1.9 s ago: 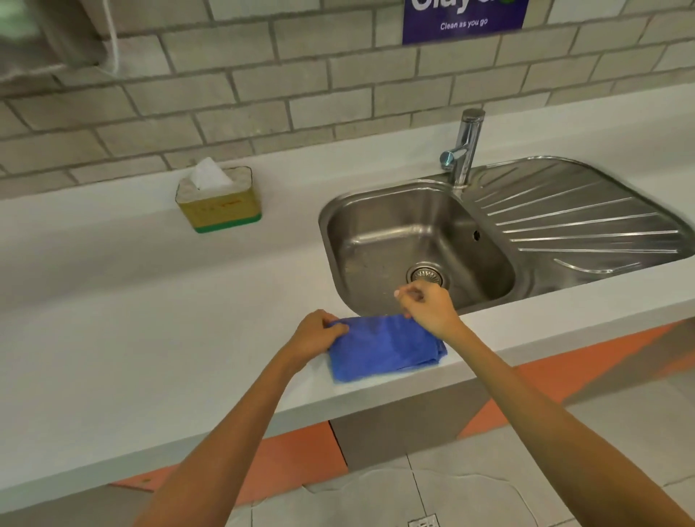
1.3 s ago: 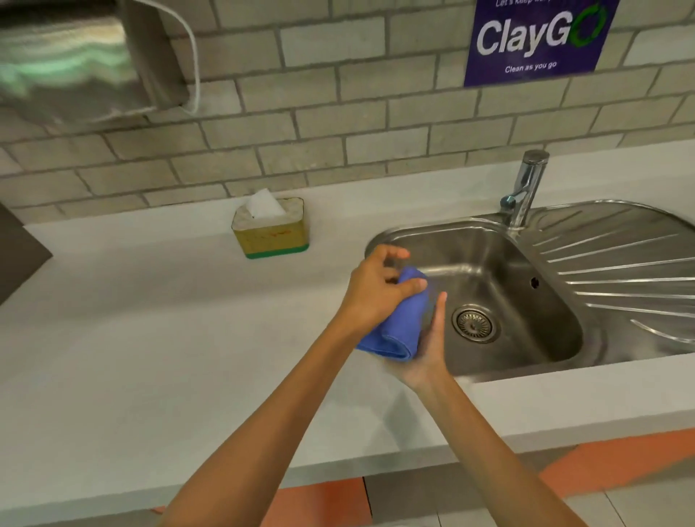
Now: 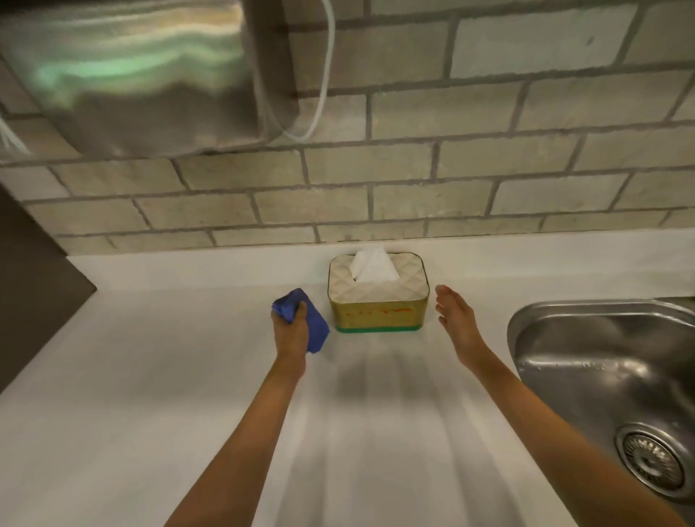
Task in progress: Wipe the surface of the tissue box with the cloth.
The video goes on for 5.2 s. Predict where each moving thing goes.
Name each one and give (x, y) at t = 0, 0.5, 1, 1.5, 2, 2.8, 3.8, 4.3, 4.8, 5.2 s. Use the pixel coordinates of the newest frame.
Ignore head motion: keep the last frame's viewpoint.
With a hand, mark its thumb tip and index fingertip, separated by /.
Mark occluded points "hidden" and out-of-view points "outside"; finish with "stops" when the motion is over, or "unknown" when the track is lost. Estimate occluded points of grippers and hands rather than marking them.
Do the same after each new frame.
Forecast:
blue cloth: (305, 317) (320, 306) (304, 364) (303, 370) (319, 357) (324, 355) (330, 366) (335, 370) (349, 371) (354, 349)
yellow and green tissue box: (378, 293) (379, 300) (381, 375) (382, 388) (390, 381) (386, 374) (382, 370) (380, 368) (382, 366) (383, 358)
left hand: (303, 307)/(295, 303) (328, 294)/(322, 291) (312, 338)/(312, 344) (316, 342)/(312, 351) (326, 351)/(309, 325) (345, 360)/(319, 327) (356, 385)/(348, 343) (356, 387)/(355, 350) (371, 389)/(370, 354) (382, 363)/(380, 328)
right hand: (437, 289)/(436, 286) (421, 298)/(413, 289) (433, 360)/(438, 357) (438, 358)/(445, 331) (422, 340)/(434, 322) (414, 334)/(423, 333) (414, 332)/(422, 335) (415, 333)/(415, 336) (416, 334)/(430, 343) (416, 326)/(412, 337)

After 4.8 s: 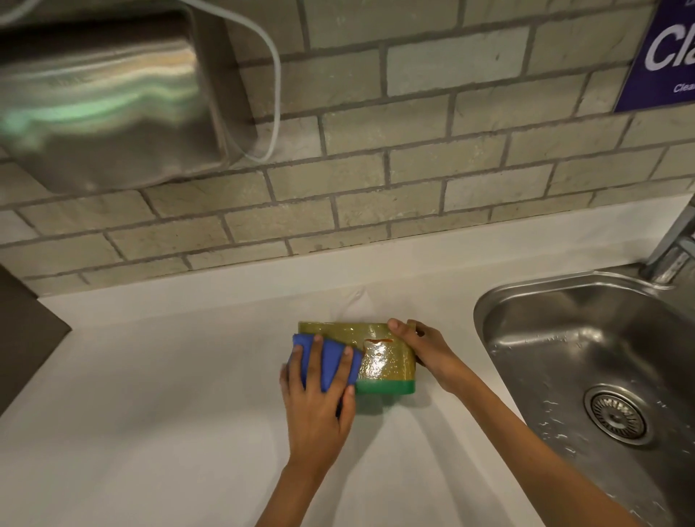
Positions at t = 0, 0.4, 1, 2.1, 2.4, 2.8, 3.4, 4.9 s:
blue cloth: (327, 362) (329, 341) (347, 359) (359, 350) (354, 370) (352, 367) (308, 341) (293, 396)
yellow and green tissue box: (358, 356) (359, 349) (354, 351) (352, 348) (352, 347) (351, 346) (352, 347) (333, 357)
left hand: (349, 376)/(345, 346) (356, 351)/(351, 320) (370, 379)/(368, 344) (386, 364)/(378, 334) (367, 392)/(379, 363) (371, 385)/(383, 354) (325, 350)/(318, 320) (321, 372)/(291, 370)
right hand: (385, 321)/(400, 330) (385, 314)/(384, 327) (382, 317)/(394, 334) (380, 314)/(381, 325) (380, 313)/(381, 327) (379, 313)/(381, 326) (379, 314)/(381, 326) (340, 436)/(369, 379)

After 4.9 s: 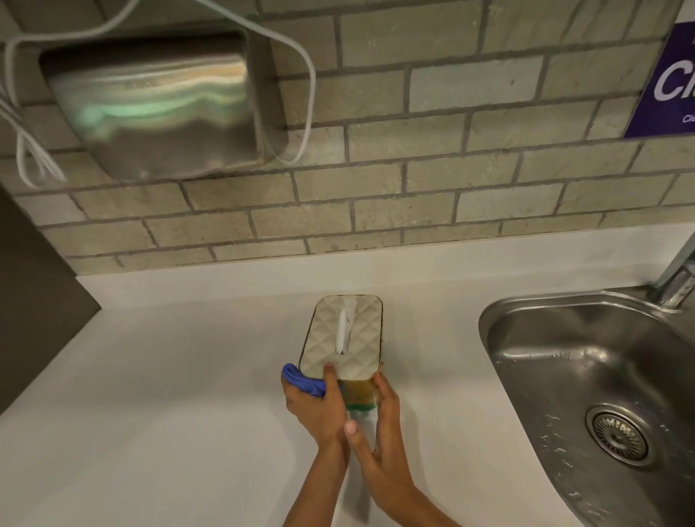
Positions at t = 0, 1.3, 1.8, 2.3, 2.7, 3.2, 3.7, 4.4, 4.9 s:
blue cloth: (303, 381) (302, 361) (301, 375) (311, 338) (311, 343) (311, 345) (323, 345) (354, 377) (362, 378)
yellow and green tissue box: (343, 348) (364, 359) (365, 370) (365, 364) (364, 361) (363, 359) stops
left hand: (331, 362)/(303, 358) (308, 346)/(305, 340) (305, 330)/(310, 345) (327, 341)/(322, 315) (322, 345)/(301, 318) (324, 353)/(316, 325) (349, 350)/(344, 327) (373, 391)/(368, 360) (390, 390)/(380, 364)
right hand: (345, 418)/(376, 370) (408, 338)/(407, 345) (404, 330)/(412, 336) (396, 330)/(387, 335) (394, 330)/(387, 336) (394, 326)/(387, 335) (395, 324)/(389, 333) (394, 324)/(389, 332) (402, 322)/(390, 332)

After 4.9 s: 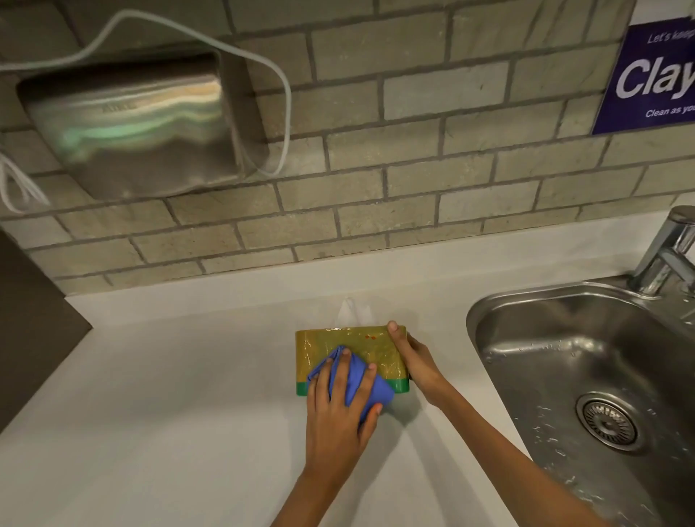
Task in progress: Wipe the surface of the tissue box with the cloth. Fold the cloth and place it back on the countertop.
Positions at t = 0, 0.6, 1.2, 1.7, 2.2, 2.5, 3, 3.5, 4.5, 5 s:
blue cloth: (352, 381) (364, 353) (364, 374) (360, 367) (360, 369) (376, 376) (345, 347) (330, 371) (371, 444) (464, 431)
left hand: (378, 391)/(368, 366) (396, 353)/(377, 336) (392, 389)/(381, 360) (386, 383)/(375, 349) (383, 382)/(369, 350) (404, 395)/(395, 356) (372, 344)/(355, 329) (353, 356)/(319, 352) (357, 415)/(390, 423) (431, 451)/(430, 443)
right hand: (387, 324)/(378, 334) (388, 325)/(383, 333) (392, 324)/(384, 336) (389, 323)/(384, 336) (388, 324)/(384, 338) (389, 323)/(383, 340) (384, 330)/(392, 334) (371, 356)/(405, 338) (373, 456)/(370, 430) (534, 403)/(538, 425)

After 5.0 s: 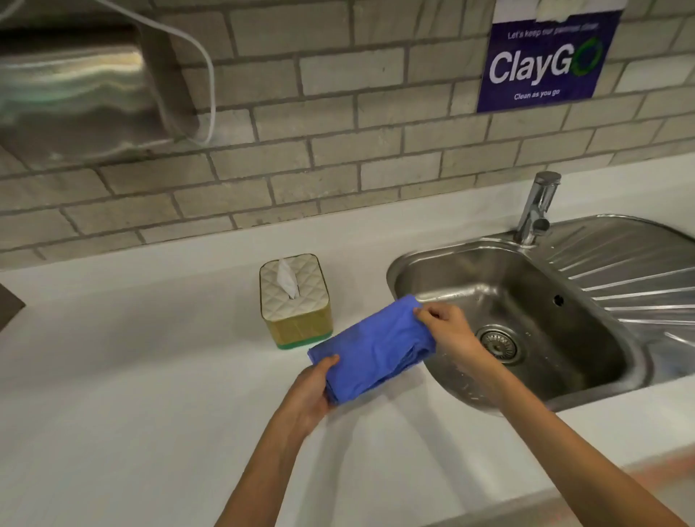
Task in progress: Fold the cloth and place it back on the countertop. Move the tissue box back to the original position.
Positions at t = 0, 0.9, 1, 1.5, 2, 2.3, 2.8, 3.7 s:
blue cloth: (374, 349) (498, 429) (496, 432) (499, 431) (502, 447) (502, 447) hidden hidden
yellow and green tissue box: (295, 302) (295, 302) (295, 302) (295, 302) (295, 302) (295, 302) (309, 283) (293, 251)
left hand: (341, 356)/(343, 356) (477, 440)/(467, 444) (474, 448)/(452, 431) (496, 458)/(461, 413) (338, 352)/(318, 355) (290, 311)/(276, 335) (274, 283)/(263, 291) (252, 243)/(241, 249)
right hand: (414, 312)/(415, 326) (576, 438)/(556, 415) (571, 434)/(552, 405) (564, 430)/(548, 387) (417, 326)/(416, 310) (356, 292)/(360, 282) (335, 265)/(352, 249) (310, 250)/(327, 240)

